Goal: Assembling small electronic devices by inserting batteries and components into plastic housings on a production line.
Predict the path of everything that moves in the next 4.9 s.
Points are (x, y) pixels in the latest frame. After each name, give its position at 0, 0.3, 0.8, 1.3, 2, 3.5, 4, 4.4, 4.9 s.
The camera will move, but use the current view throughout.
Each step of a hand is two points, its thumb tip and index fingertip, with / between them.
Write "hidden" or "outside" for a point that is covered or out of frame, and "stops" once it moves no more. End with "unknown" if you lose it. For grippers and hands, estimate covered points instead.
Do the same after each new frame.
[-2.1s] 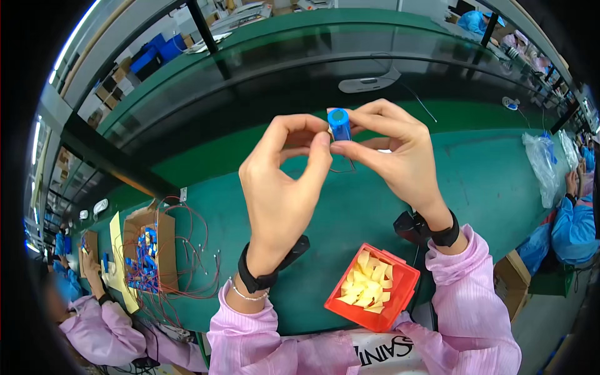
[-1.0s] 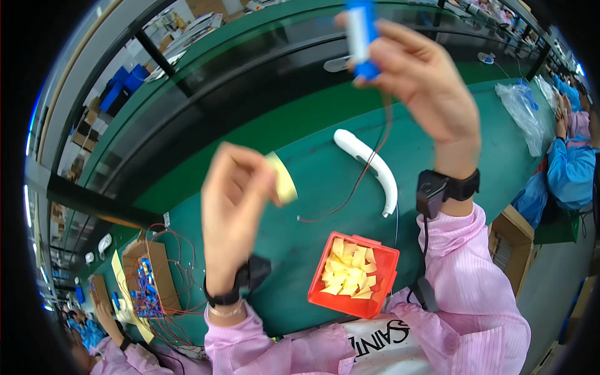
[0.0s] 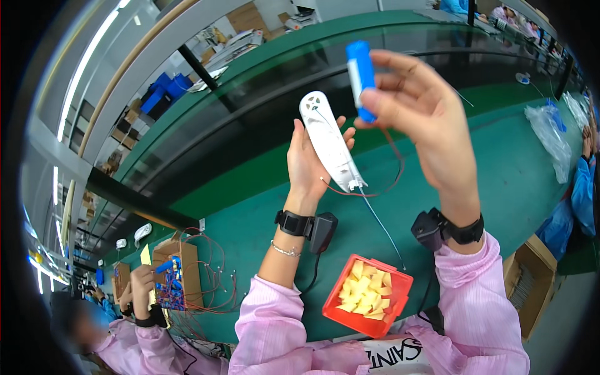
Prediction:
blue battery with wires: (362, 81) (297, 147) (296, 151) (319, 165) (263, 137) hidden hidden hidden hidden
blue battery with wires: hidden hidden hidden hidden hidden (168, 237) (259, 227) (264, 226) (215, 190)
blue battery with wires: hidden hidden hidden hidden hidden (171, 224) (275, 234) stops
white curved plastic housing: (329, 141) (287, 135) (280, 140) (323, 154) (271, 147) (242, 151) stops
left hand: (298, 120)/(332, 114) (253, 130)/(297, 110) (251, 140)/(292, 113) (278, 131)/(330, 127) (261, 139)/(274, 136) (135, 199)/(146, 209) (265, 262)/(271, 254) (266, 223)/(254, 229) (199, 178)/(225, 167)
right hand: (372, 100)/(367, 61) (305, 158)/(305, 138) (307, 161)/(302, 141) (310, 146)/(318, 116) (351, 96)/(368, 59) (337, 126)/(327, 127) (332, 125)/(321, 128) (322, 134)/(312, 136) (305, 155)/(295, 151)

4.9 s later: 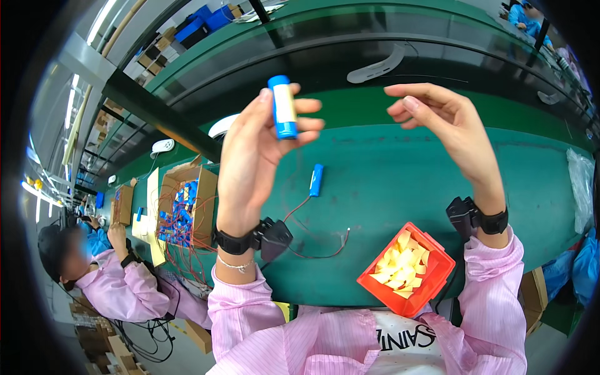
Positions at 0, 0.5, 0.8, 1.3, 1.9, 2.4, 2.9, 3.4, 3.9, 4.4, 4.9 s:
blue battery with wires: (283, 107) (377, 115) (385, 104) (388, 109) (390, 109) (385, 110) (380, 102) (481, 49) (524, 51) (435, 60) (395, 81)
white curved plastic housing: (223, 125) (223, 125) (223, 125) (223, 125) (223, 125) (223, 125) (223, 125) (223, 125) (223, 125) (384, 65) (394, 69)
yellow tape backing paper: (285, 103) (377, 114) (378, 108) (379, 109) (376, 108) (373, 107) (367, 101) (373, 169) hidden hidden hidden
left hand: (263, 88)/(296, 86) (360, 92)/(377, 95) (365, 98)/(364, 93) (369, 105)/(368, 96) (372, 107)/(369, 98) (367, 108)/(365, 102) (361, 103)/(358, 100) (372, 147)/(373, 153) (388, 103)/(385, 114) (388, 73)/(387, 66) (385, 88)/(388, 68)
right hand: (408, 101)/(389, 94) (395, 107)/(369, 83) (397, 105)/(384, 82) (392, 111)/(387, 86) (392, 113)/(389, 89) (387, 115)/(385, 88) (380, 116)/(380, 82) (498, 66)/(473, 49) (543, 73)/(523, 51) (442, 71)/(433, 58) (403, 95)/(402, 83)

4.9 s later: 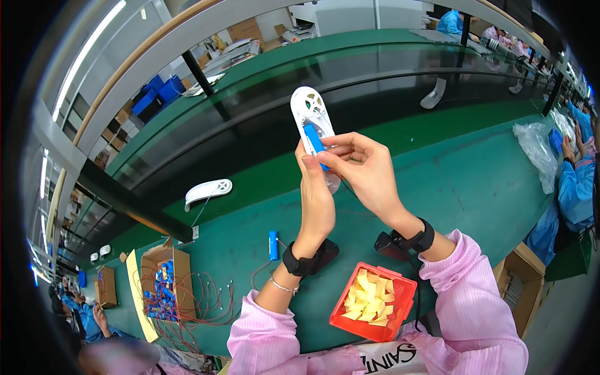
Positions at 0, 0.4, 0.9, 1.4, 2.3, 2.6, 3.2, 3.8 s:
blue battery with wires: (316, 145) (324, 144) (280, 131) hidden hidden hidden hidden hidden
blue battery with wires: (274, 246) (274, 246) (274, 246) (274, 246) (305, 171) (305, 171) (306, 172) (313, 153)
white curved plastic housing: (314, 134) (334, 140) (297, 149) (446, 92) stops
left hand: (304, 157)/(310, 133) (323, 153)/(326, 146) (282, 126)/(294, 131) (279, 227)/(256, 230) (298, 172)/(296, 164) (297, 173)/(295, 166) (296, 172)/(295, 165) (270, 167)/(281, 163)
right hand: (324, 156)/(323, 144) (328, 138)/(342, 103) (376, 106)/(370, 79) (394, 101)/(373, 93) (313, 175)/(301, 156) (314, 176)/(304, 156) (312, 179)/(305, 160) (334, 143)/(318, 130)

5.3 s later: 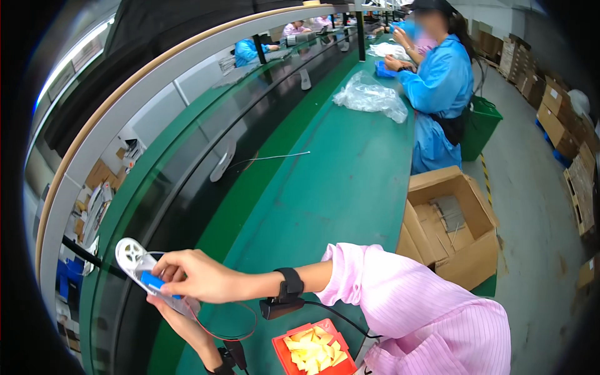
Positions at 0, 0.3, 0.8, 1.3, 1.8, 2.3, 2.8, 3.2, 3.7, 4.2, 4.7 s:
blue battery with wires: (157, 284) (156, 295) (152, 297) (157, 288) (173, 280) (188, 273) (157, 294) (162, 327) hidden hidden hidden
white curved plastic housing: (148, 273) (148, 287) (148, 287) (149, 280) (145, 295) (161, 290) (147, 283) (170, 325) (160, 286) stops
red bin of yellow paper scraps: (314, 351) (314, 351) (314, 351) (314, 351) (314, 351) (314, 351) (314, 351) (314, 351) (314, 351) (319, 348) (282, 342)
left hand: (149, 293)/(161, 273) (149, 309)/(159, 287) (156, 310)/(161, 289) (160, 306)/(167, 286) (165, 312)/(170, 283) (161, 306)/(183, 284) (159, 301)/(159, 292) (146, 320)/(156, 311) (184, 296)/(191, 289) outside outside
right hand: (163, 288)/(156, 273) (167, 304)/(163, 291) (166, 305)/(163, 297) (168, 298)/(162, 286) (173, 303)/(159, 290) (160, 291)/(152, 254) (148, 295)/(137, 266) (143, 250)/(158, 264) (198, 281)/(177, 266) (290, 334)/(276, 352) (267, 327)/(251, 327)

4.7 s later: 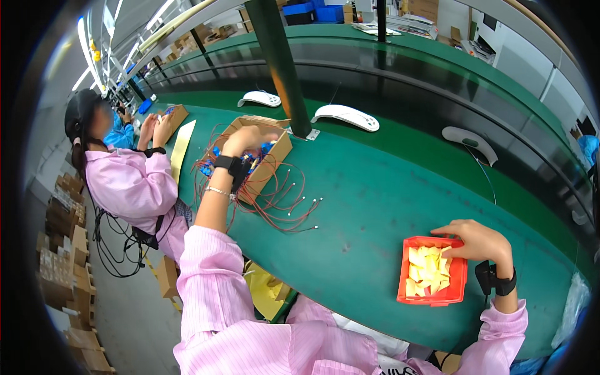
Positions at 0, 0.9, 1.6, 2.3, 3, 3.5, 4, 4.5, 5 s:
blue battery with wires: hidden (449, 134) (520, 158) (511, 157) (513, 159) (520, 162) (572, 178) (577, 188) (566, 176)
white curved plastic housing: (345, 115) (345, 115) (345, 115) (345, 115) (345, 115) (345, 115) (345, 115) (345, 115) (505, 182)
yellow tape backing paper: hidden (445, 136) (514, 156) hidden hidden (514, 156) (489, 195) (446, 260) hidden
left hand: (274, 135)/(256, 149) (426, 122)/(435, 147) (508, 157)/(509, 150) (505, 155)/(506, 149) (508, 156)/(506, 151) (499, 133)/(499, 141) (489, 187)/(486, 185) (443, 261)/(439, 253) (494, 188)/(491, 178)
right hand: (446, 255)/(438, 236) (457, 151)/(451, 120) (507, 170)/(516, 141) (502, 168)/(509, 144) (507, 167)/(509, 153) (517, 169)/(514, 152) (576, 181)/(572, 164) (582, 192)/(576, 181) (569, 184)/(564, 170)

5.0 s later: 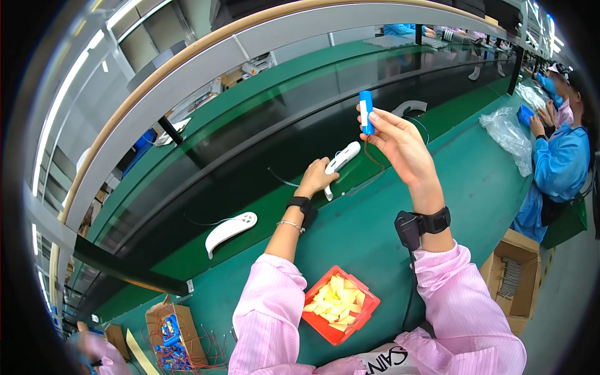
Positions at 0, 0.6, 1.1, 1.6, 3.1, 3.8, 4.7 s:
blue battery with wires: (367, 112) (328, 139) (306, 169) (283, 191) hidden hidden hidden
white curved plastic housing: (340, 161) (305, 180) (288, 186) (278, 181) (153, 291) stops
white curved plastic housing: (230, 230) (230, 230) (230, 230) (230, 230) (293, 231) (301, 279) (301, 279)
left hand: (338, 175)/(329, 170) (286, 170)/(292, 168) (286, 186)/(290, 165) (265, 193)/(274, 170) (213, 257)/(212, 252) (119, 298)/(127, 302) (250, 263)/(265, 274)
right hand: (376, 115)/(362, 109) (340, 139)/(322, 133) (312, 175)/(305, 149) (288, 197)/(288, 183) (322, 205)/(303, 202) (345, 259)/(298, 241) (302, 167)/(287, 176)

